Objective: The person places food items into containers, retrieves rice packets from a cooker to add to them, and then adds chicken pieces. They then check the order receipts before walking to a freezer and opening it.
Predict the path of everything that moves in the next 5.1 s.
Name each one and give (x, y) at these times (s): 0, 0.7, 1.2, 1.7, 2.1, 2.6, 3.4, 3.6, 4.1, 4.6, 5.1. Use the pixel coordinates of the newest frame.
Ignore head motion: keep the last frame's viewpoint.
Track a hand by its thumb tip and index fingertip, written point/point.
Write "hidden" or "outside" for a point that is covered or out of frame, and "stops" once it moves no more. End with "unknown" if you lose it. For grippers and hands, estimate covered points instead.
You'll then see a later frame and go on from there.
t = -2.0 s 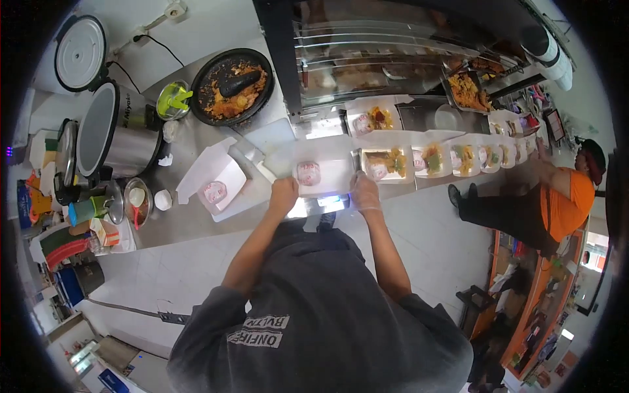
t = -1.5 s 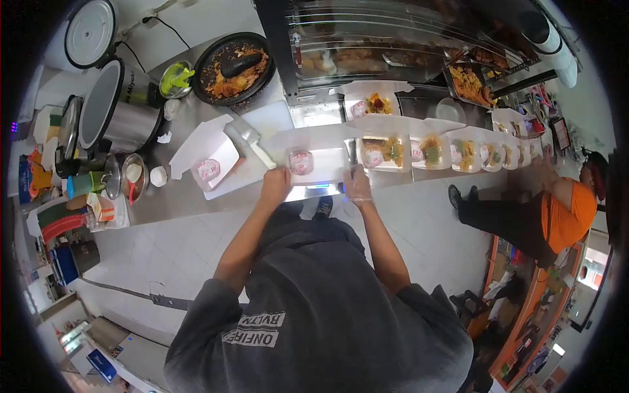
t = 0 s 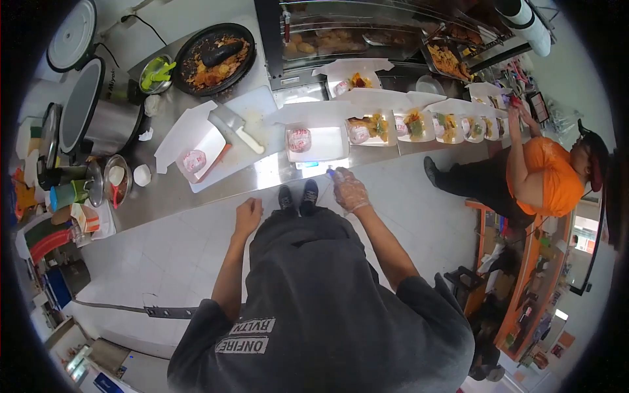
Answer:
metal tray of fried chicken: (448, 61) (448, 61) (448, 61) (448, 61) (448, 61) (437, 61) (456, 61) (458, 62) (461, 71) (467, 74) (467, 72)
left hand: (259, 197)/(259, 203) (263, 227)/(265, 233) (338, 177)/(326, 162) (340, 178)/(323, 165) (334, 220)/(323, 221) (327, 245)/(324, 248) (445, 92)/(441, 97) (450, 68)/(443, 74) (454, 89)/(448, 94) (458, 100)/(455, 107) (460, 98)/(456, 105)
right hand: (338, 184)/(334, 167) (413, 153)/(412, 150) (432, 130)/(429, 127) (435, 134)/(429, 129) (462, 86)/(458, 79) (449, 45)/(451, 47) (475, 77)/(471, 86) (457, 70)/(453, 80) (461, 92)/(459, 101) (458, 64)/(458, 54) (433, 51)/(433, 44)

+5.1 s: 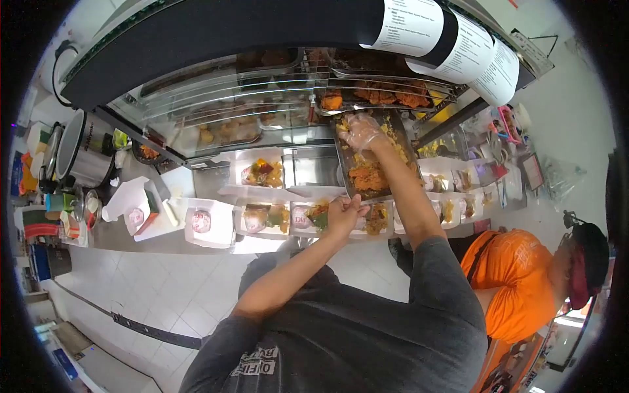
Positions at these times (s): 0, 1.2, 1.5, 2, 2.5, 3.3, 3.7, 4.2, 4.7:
metal tray of fried chicken: (374, 154) (363, 145) (360, 157) (357, 153) (350, 159) (350, 158) (363, 160) (361, 159) (357, 166)
handful of fried chicken bites: (346, 126) (221, 209) (219, 212) (216, 217) stops
left hand: (359, 192)/(355, 200) (352, 184)/(356, 182) (360, 191)/(361, 192) (361, 193)/(357, 192) (356, 196)/(354, 196) (350, 186)/(345, 193) (357, 188)/(356, 192) stops
right hand: (340, 129)/(351, 117) (195, 212)/(202, 209) (211, 237)/(212, 229) (207, 240)/(209, 232) (216, 234)/(211, 232) (214, 244)/(213, 238) (362, 143)/(364, 135) (350, 124)/(350, 112) (301, 144)/(295, 136)

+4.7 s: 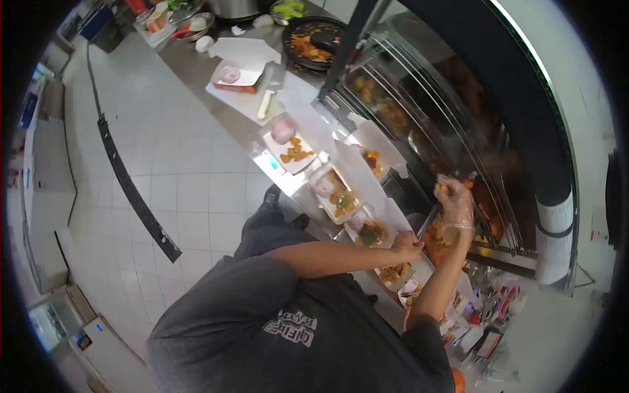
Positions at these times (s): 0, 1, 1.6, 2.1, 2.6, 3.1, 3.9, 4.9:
white takeout box with rice packet: (291, 141) (291, 141) (291, 141) (291, 141) (293, 141) (318, 112) stops
white takeout box with rice packet: (237, 71) (237, 71) (237, 71) (237, 71) (237, 71) (237, 71) (239, 74) (292, 143)
metal tray of fried chicken: (440, 234) (434, 234) (445, 230) (448, 226) (450, 226) (447, 227) (449, 229) (452, 223)
handful of fried chicken bites: (296, 152) (296, 152) (296, 152) (296, 152) (299, 152) (326, 122) stops
left hand: (424, 243)/(417, 248) (423, 239)/(416, 244) (424, 238)/(417, 242) (391, 197)/(390, 199) (276, 121)/(270, 120) (296, 94)/(293, 96) (223, 63)/(219, 68) (272, 119)/(267, 122)
right hand: (437, 188)/(438, 179) (432, 207)/(435, 201) (427, 288)/(414, 287) (436, 244)/(430, 244) (436, 242)/(431, 243) (380, 250)/(372, 248) (373, 264)/(349, 259) (446, 241)/(443, 242)

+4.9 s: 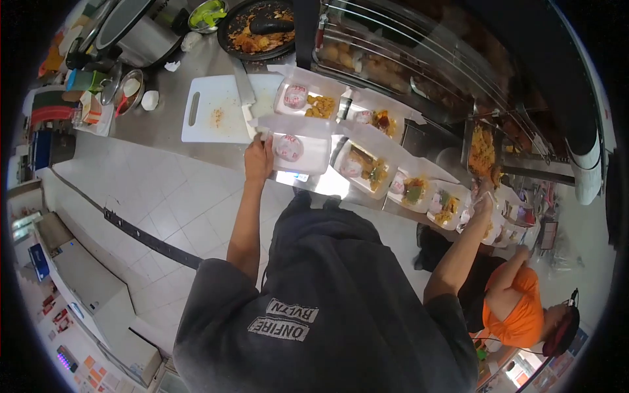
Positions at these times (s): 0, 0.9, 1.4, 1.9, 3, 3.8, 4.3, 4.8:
handful of fried chicken bites: hidden hidden hidden hidden hidden hidden (475, 132) (496, 151)
left hand: (268, 137)/(264, 142) (272, 157)/(264, 156) (298, 188)/(292, 176) (306, 191)/(305, 177) (468, 161)/(460, 163) stops
right hand: (484, 171)/(481, 171) (480, 171)/(481, 169) (481, 171)/(479, 172) (487, 169)/(484, 169) (485, 174)/(479, 179) (481, 130)/(484, 128) (471, 137)/(473, 121) (497, 140)/(496, 138)

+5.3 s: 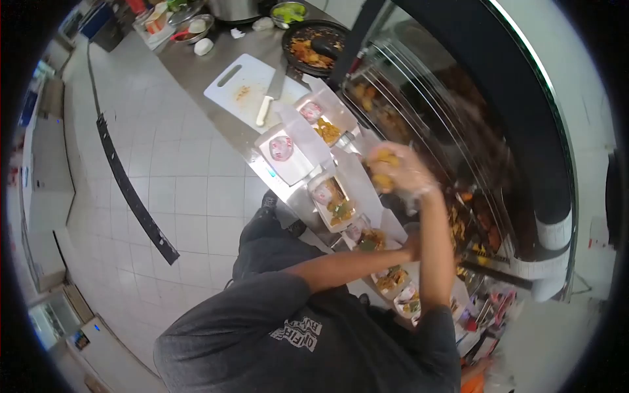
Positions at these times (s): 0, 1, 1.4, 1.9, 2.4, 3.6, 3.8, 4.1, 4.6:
metal tray of fried chicken: (460, 229) (450, 235) (450, 232) (447, 234) (444, 237) (447, 237) stops
handful of fried chicken bites: (383, 169) (293, 163) stops
right hand: (373, 165)/(373, 158) (292, 149)/(294, 144) (299, 154)/(296, 146) (311, 148)/(304, 140) (456, 210)/(456, 204) (435, 203)/(439, 197) (353, 172)/(358, 162) (364, 167)/(371, 157) (453, 257)/(449, 256)

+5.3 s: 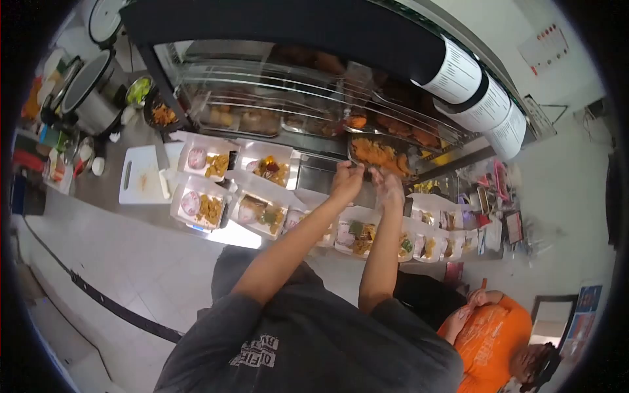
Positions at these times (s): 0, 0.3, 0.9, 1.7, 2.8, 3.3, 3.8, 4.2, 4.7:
left hand: (357, 162)/(350, 162) (296, 203)/(300, 203) (176, 192)/(171, 192) (155, 231)/(152, 217) (153, 270)/(152, 263) (151, 257)/(147, 251) (207, 270)/(207, 262) (253, 266)/(254, 263) (268, 230)/(267, 226)
right hand: (388, 163)/(386, 162) (376, 155)/(373, 156) (244, 234)/(248, 239) (185, 197)/(182, 196) (162, 266)/(173, 257) (168, 251)/(182, 233) (249, 234)/(261, 222) (282, 223)/(288, 213) (270, 229)/(284, 212)

